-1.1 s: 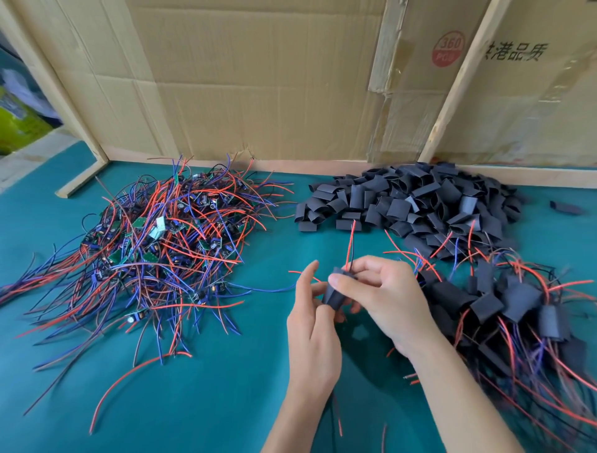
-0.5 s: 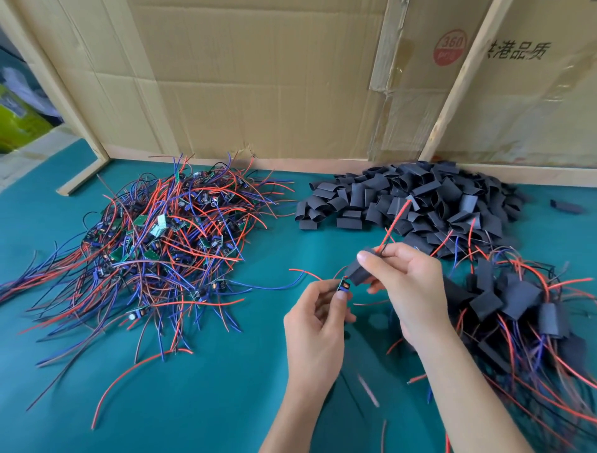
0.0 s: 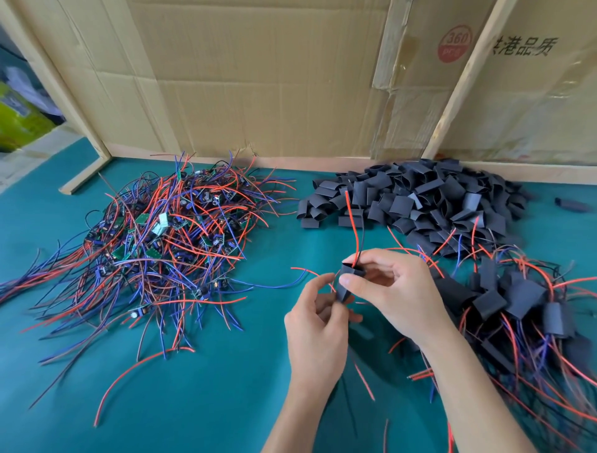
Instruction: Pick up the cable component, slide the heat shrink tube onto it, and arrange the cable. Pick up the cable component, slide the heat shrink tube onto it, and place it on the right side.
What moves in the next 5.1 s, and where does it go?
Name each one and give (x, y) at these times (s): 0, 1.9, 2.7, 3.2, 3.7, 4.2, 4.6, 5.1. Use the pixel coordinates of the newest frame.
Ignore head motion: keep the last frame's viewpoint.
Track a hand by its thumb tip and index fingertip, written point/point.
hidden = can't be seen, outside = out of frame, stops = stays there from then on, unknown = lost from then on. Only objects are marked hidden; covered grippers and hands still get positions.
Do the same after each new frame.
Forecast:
circuit board with blue wires: (221, 283) (294, 233) (336, 282) (330, 277) (326, 287) (332, 282) (345, 288) (348, 294)
black heat shrink tube: hidden hidden (352, 225) (336, 247) (341, 285) (359, 265) (360, 271) (350, 289)
left hand: (334, 308)/(340, 281) (341, 307)/(349, 300) (329, 292)/(338, 296) (324, 286)/(333, 292) (319, 295)/(332, 297) (329, 294)/(345, 281) (338, 297)/(351, 289) (343, 306)/(351, 292)
right hand: (344, 279)/(345, 267) (293, 210)/(287, 209) (345, 229)/(340, 233) (346, 245)/(344, 245) (338, 289)/(349, 270) (365, 251)/(373, 250) (361, 250)/(373, 255) (341, 265)/(356, 272)

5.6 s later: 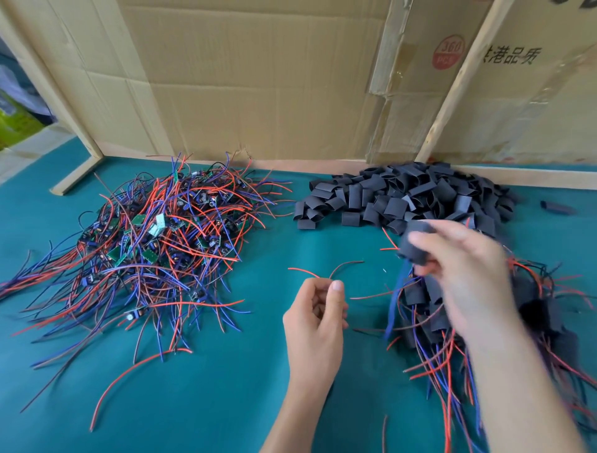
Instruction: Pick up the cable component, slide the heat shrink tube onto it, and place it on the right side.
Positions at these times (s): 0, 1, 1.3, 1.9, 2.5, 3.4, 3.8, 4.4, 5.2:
black heat shrink tube: (416, 242) (433, 289) (433, 289) (433, 289) (433, 289) (433, 289) (433, 289) hidden hidden
circuit board with red and black wires: (133, 316) (175, 266) (279, 160) (328, 308) (320, 294) (311, 297) (315, 297) (329, 298) (319, 300)
black heat shrink tube: hidden hidden hidden hidden (369, 211) (332, 298) (326, 288) (373, 247) (376, 248)
left hand: (336, 282)/(342, 298) (335, 299)/(337, 286) (329, 296)/(336, 287) (318, 285)/(330, 290) (314, 282)/(333, 292) (303, 282)/(318, 294) (309, 283)/(323, 300) (335, 291)/(346, 301) (325, 289)/(339, 295)
right hand: (411, 240)/(411, 220) (210, 274)/(219, 277) (305, 189)/(315, 195) (339, 352)/(344, 348) (356, 223)/(361, 209) (327, 281)/(324, 266) (323, 304)/(319, 282) (379, 241)/(385, 236) (382, 238)/(389, 240)

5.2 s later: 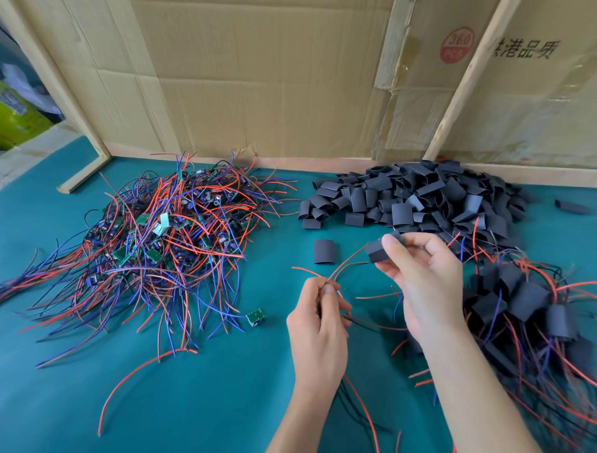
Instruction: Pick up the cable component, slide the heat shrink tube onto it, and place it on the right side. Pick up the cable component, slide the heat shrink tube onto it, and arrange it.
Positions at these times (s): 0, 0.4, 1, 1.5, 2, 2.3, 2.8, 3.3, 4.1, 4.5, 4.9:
circuit board with red and black wires: (323, 301) (323, 302) (320, 302) (325, 301) (337, 296) (353, 290) (355, 292) (352, 288) (464, 293) (464, 293) hidden
black heat shrink tube: (382, 248) (391, 245) (395, 245) (370, 254) (350, 274) (375, 260) (365, 267) (355, 278) (466, 283) (466, 283) hidden
green circuit board with blue wire: (256, 317) (256, 317) (256, 317) (256, 317) (256, 317) (256, 317) (256, 317) (256, 317) (256, 317) (253, 309) (249, 300)
left hand: (329, 290)/(344, 297) (329, 292)/(344, 296) (326, 291)/(343, 297) (330, 292)/(344, 301) (337, 305)/(351, 284) (341, 292)/(349, 302) (344, 296)/(350, 302) (342, 300)/(340, 295) (330, 289)/(340, 303) unknown
right hand: (388, 238)/(396, 241) (403, 233)/(405, 239) (409, 235)/(411, 248) (378, 245)/(382, 251) (344, 266)/(352, 258) (373, 251)/(380, 243) (360, 255)/(362, 253) (349, 268)/(355, 263) (499, 245)/(523, 251) (230, 322)/(212, 300) (248, 281)/(235, 283)

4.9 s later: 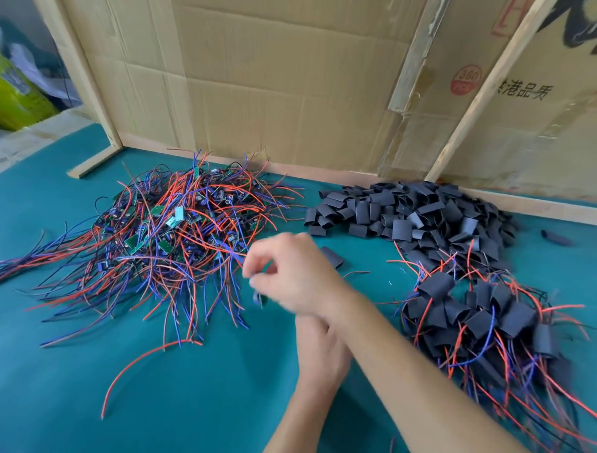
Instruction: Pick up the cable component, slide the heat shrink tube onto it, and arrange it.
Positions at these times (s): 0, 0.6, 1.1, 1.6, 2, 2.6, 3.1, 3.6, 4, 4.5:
black heat shrink tube: (331, 258) (331, 258) (336, 259) (355, 266) (356, 277) (435, 236) (414, 240) (365, 276) (366, 277) (370, 286)
green circuit board with blue wire: (259, 297) (347, 284) (341, 299) (337, 309) (332, 308) (335, 307) (340, 304) (348, 294) (353, 289) (361, 295)
right hand: (259, 278)/(247, 280) (352, 278)/(351, 272) (326, 254)/(328, 239) (349, 259)/(350, 254) (350, 283)/(365, 272) (457, 219)/(457, 226) (426, 221)/(425, 231) (369, 259)/(372, 265) (373, 257)/(377, 266) (373, 254)/(383, 270)

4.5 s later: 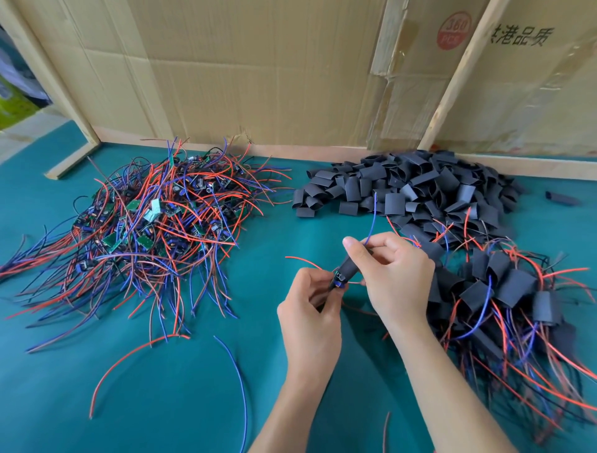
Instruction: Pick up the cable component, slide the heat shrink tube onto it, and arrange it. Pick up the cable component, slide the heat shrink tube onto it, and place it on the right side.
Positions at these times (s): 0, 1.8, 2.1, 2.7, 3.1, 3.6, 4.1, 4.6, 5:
circuit board with red, brown and black wires: hidden (195, 237) (204, 241) (304, 280) (316, 286) (301, 282) (312, 287) (320, 284) (336, 268)
black heat shrink tube: (348, 208) (348, 208) (348, 208) (348, 208) (344, 206) (343, 232) (336, 302) (337, 307) (360, 277)
right hand: (349, 237)/(360, 252) (215, 237)/(222, 245) (279, 220)/(280, 232) (366, 379)/(370, 389) (335, 210)/(332, 206) (338, 220)/(338, 225) (312, 309)/(307, 304) (317, 320)/(312, 312) (338, 280)/(339, 259)

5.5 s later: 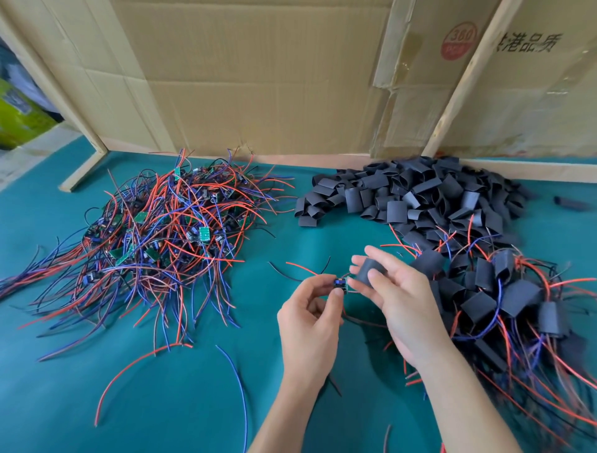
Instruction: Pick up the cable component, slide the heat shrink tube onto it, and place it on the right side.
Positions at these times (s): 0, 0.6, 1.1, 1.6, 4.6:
black heat shrink tube: (369, 273) (360, 277) (364, 268) (350, 283) hidden
right hand: (372, 274)/(364, 249) (352, 273)/(339, 257) (366, 263)/(369, 250) (354, 275)/(349, 265) (321, 245)/(305, 238)

